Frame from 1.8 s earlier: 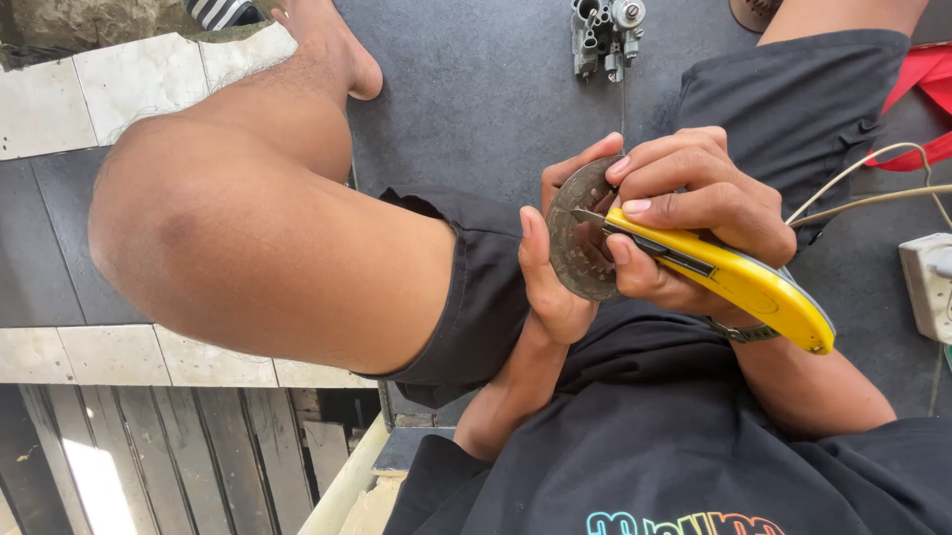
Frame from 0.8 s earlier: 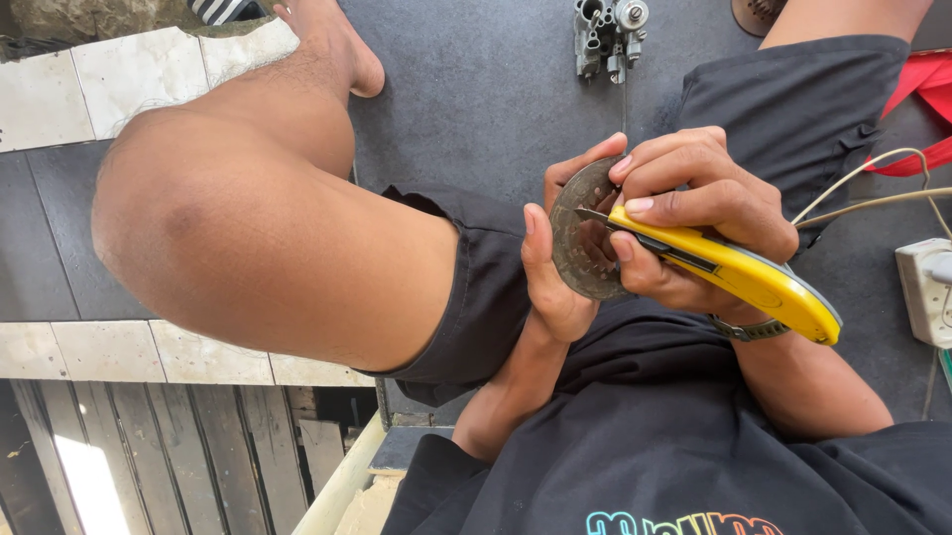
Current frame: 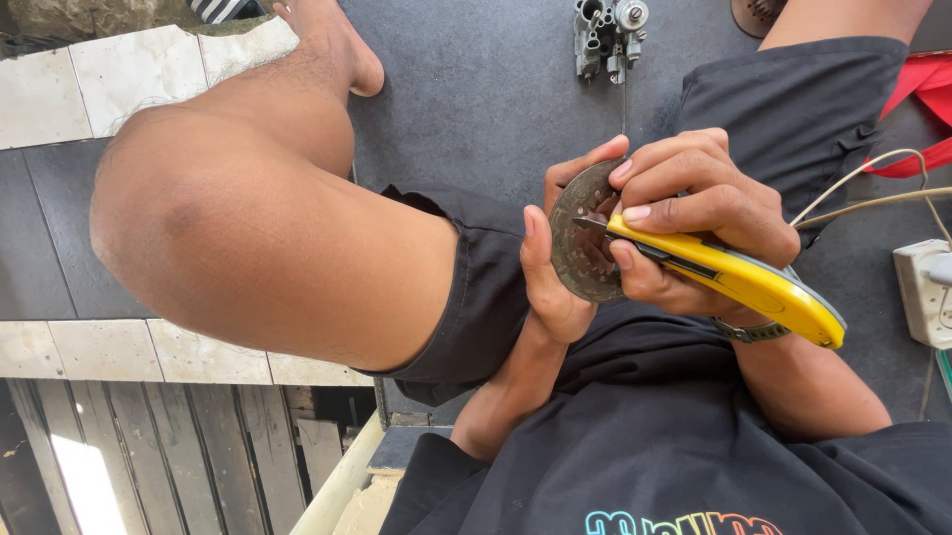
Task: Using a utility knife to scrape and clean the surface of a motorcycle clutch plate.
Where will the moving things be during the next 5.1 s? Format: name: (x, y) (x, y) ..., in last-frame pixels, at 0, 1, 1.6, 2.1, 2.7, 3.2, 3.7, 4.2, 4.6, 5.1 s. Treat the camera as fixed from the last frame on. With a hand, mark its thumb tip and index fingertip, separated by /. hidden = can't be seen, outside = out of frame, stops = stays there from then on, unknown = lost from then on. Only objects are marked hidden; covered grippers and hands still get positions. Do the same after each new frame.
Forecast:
round metal clutch plate: (601, 230) (601, 230) (603, 230) (621, 225) (644, 220) (644, 222) (647, 222) (647, 223) (647, 249) (620, 282)
yellow and grey utility knife: (727, 273) (722, 270) (722, 268) (763, 255) (804, 219) (805, 211) (811, 214) (816, 224) (829, 256) (801, 329)
left hand: (530, 213)/(613, 150) (533, 210)/(612, 147) (536, 209)/(617, 148) (552, 204)/(628, 142) (605, 194)/(650, 142) (516, 203)/(640, 139) (537, 196)/(643, 137) (549, 187)/(652, 137) (551, 192)/(657, 130) (531, 220)/(644, 166)
right hand: (604, 245)/(643, 230) (608, 239)/(643, 226) (610, 238)/(646, 221) (664, 230)/(700, 204) (729, 185)/(769, 150) (722, 177)/(752, 141) (728, 177)/(752, 145) (727, 189)/(757, 153) (726, 210)/(785, 170) (681, 279)/(746, 266)

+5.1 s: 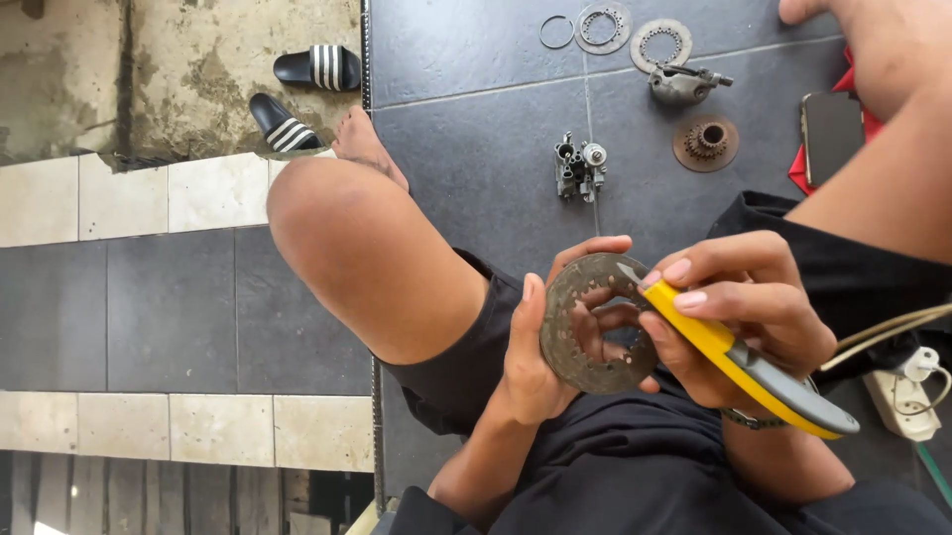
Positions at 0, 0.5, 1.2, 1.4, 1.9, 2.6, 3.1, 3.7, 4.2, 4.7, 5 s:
round metal clutch plate: (601, 322) (595, 322) (592, 319) (588, 321) (586, 320) (583, 321) (597, 308) stops
yellow and grey utility knife: (736, 354) (695, 360) (689, 363) (688, 361) (685, 360) (684, 364) (689, 357) (685, 353) (689, 351) stops
left hand: (531, 268)/(619, 234) (531, 285)/(611, 239) (527, 284)/(616, 248) (525, 286)/(615, 248) (521, 286)/(610, 247) (520, 290)/(609, 248) (542, 292)/(613, 236) (593, 309)/(603, 239) (597, 315)/(606, 241) (606, 313)/(604, 236) (607, 307)/(605, 230)
right hand: (648, 317)/(692, 303) (617, 329)/(644, 309) (614, 331)/(638, 317) (611, 330)/(638, 317) (609, 329)/(632, 318) (608, 331)/(630, 320) (616, 329)/(635, 309) (605, 327)/(624, 314) (608, 331)/(632, 317) (610, 325)/(620, 308) (610, 325)/(621, 309)

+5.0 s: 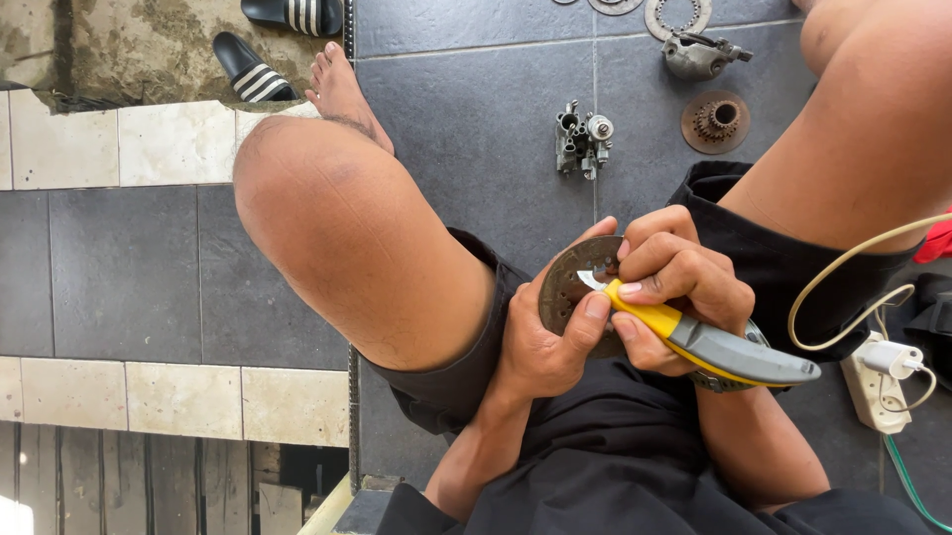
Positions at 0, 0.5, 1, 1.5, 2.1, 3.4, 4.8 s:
round metal clutch plate: (592, 296) (594, 292) (592, 294) (592, 291) (589, 291) (589, 290) (614, 297)
yellow and grey utility knife: (696, 339) (696, 334) (698, 333) (693, 333) (694, 332) (689, 332) (724, 302)
left hand: (606, 295)/(606, 215) (608, 289)/(609, 216) (609, 293)/(609, 219) (606, 284)/(613, 224) (606, 286)/(613, 229) (605, 283)/(614, 232) (557, 241)/(602, 233)
right hand: (608, 315)/(620, 298) (611, 305)/(621, 287) (609, 309)/(621, 292) (608, 301)/(619, 286) (606, 300)/(617, 286) (602, 297)/(616, 284) (668, 277)/(673, 252)

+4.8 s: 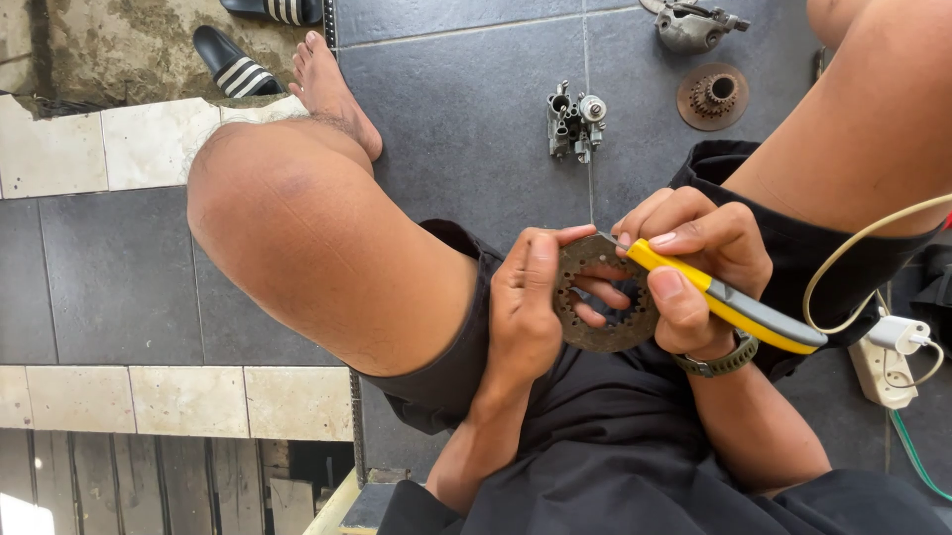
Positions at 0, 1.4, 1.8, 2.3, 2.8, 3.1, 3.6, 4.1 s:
round metal clutch plate: (604, 293) (582, 290) (582, 290) (582, 289) (582, 294) (583, 295) (584, 297) (599, 282)
yellow and grey utility knife: (716, 296) (698, 312) (698, 311) (697, 313) (700, 319) (700, 325) (700, 326) (727, 302)
left hand: (544, 237)/(591, 226) (568, 293)/(597, 233) (568, 293)/(595, 230) (568, 293)/(595, 232) (568, 298)/(596, 234) (569, 301)/(597, 239) (575, 303)/(598, 239) (559, 268)/(580, 206)
right hand: (658, 272)/(662, 245) (615, 289)/(630, 278) (614, 279)/(633, 276) (612, 280)/(638, 279) (615, 288)/(644, 287) (615, 299)/(633, 289) (615, 299)/(632, 292) (655, 269)/(680, 250)

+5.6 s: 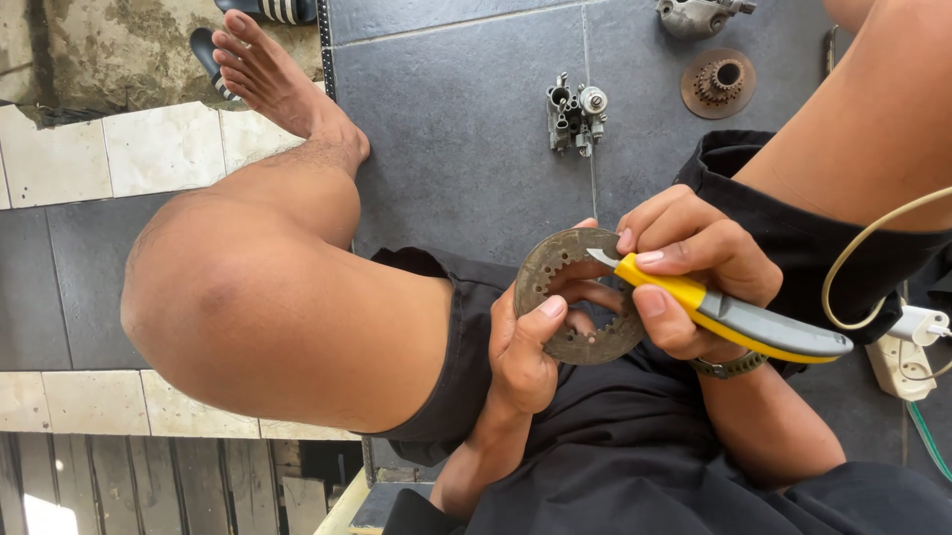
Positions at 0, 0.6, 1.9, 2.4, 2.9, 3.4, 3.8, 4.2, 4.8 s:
yellow and grey utility knife: (718, 311) (711, 316) (702, 320) (690, 323) (682, 327) (678, 332) (677, 340) (678, 332) (673, 345)
left hand: (555, 309)/(584, 232) (558, 319)/(596, 260) (559, 326)/(595, 285) (559, 324)/(591, 285) (558, 326)/(592, 288) (560, 323)/(593, 299) (563, 323)/(588, 315) (562, 322)/(590, 299) (567, 303)/(581, 320)
right hand: (641, 288)/(660, 267) (619, 291)/(633, 283) (610, 302)/(624, 292) (599, 296)/(613, 290) (594, 297)/(614, 294) (588, 304)/(609, 299) (584, 318)/(612, 313) (588, 302)/(608, 292) (583, 320)/(605, 308)

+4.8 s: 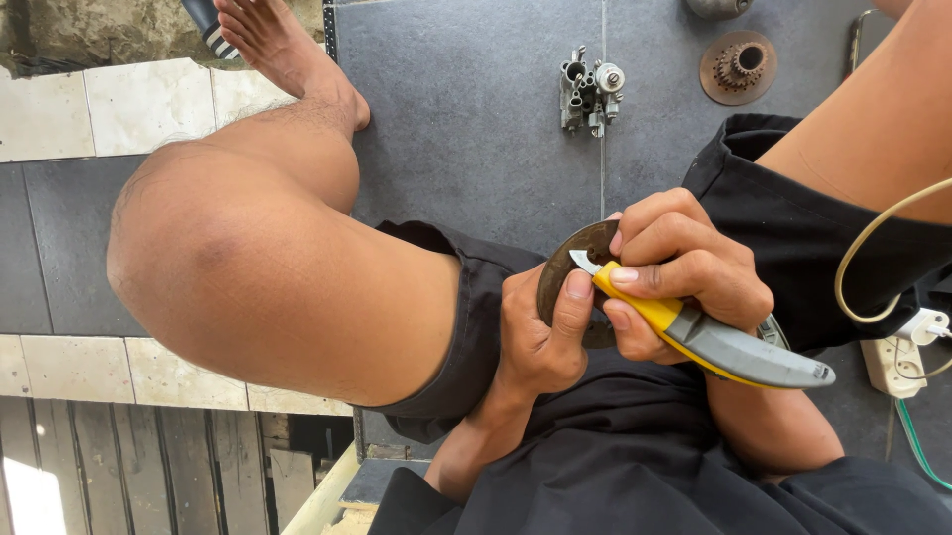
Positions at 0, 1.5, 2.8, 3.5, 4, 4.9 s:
round metal clutch plate: (592, 284) (580, 275) (615, 271) (627, 272) (609, 259) (620, 257)
yellow and grey utility knife: (696, 330) (679, 322) (755, 263) (770, 217) (745, 198) (766, 201)
left hand: (585, 282)/(598, 301) (574, 264)/(578, 302) (581, 247)/(606, 214) (574, 235)/(585, 268) (534, 232)/(570, 250) (538, 234)/(586, 228)
right hand: (601, 301)/(626, 289) (587, 287)/(610, 277) (705, 240)/(699, 210) (770, 189)/(716, 171) (716, 164)/(679, 152) (748, 162)/(717, 143)

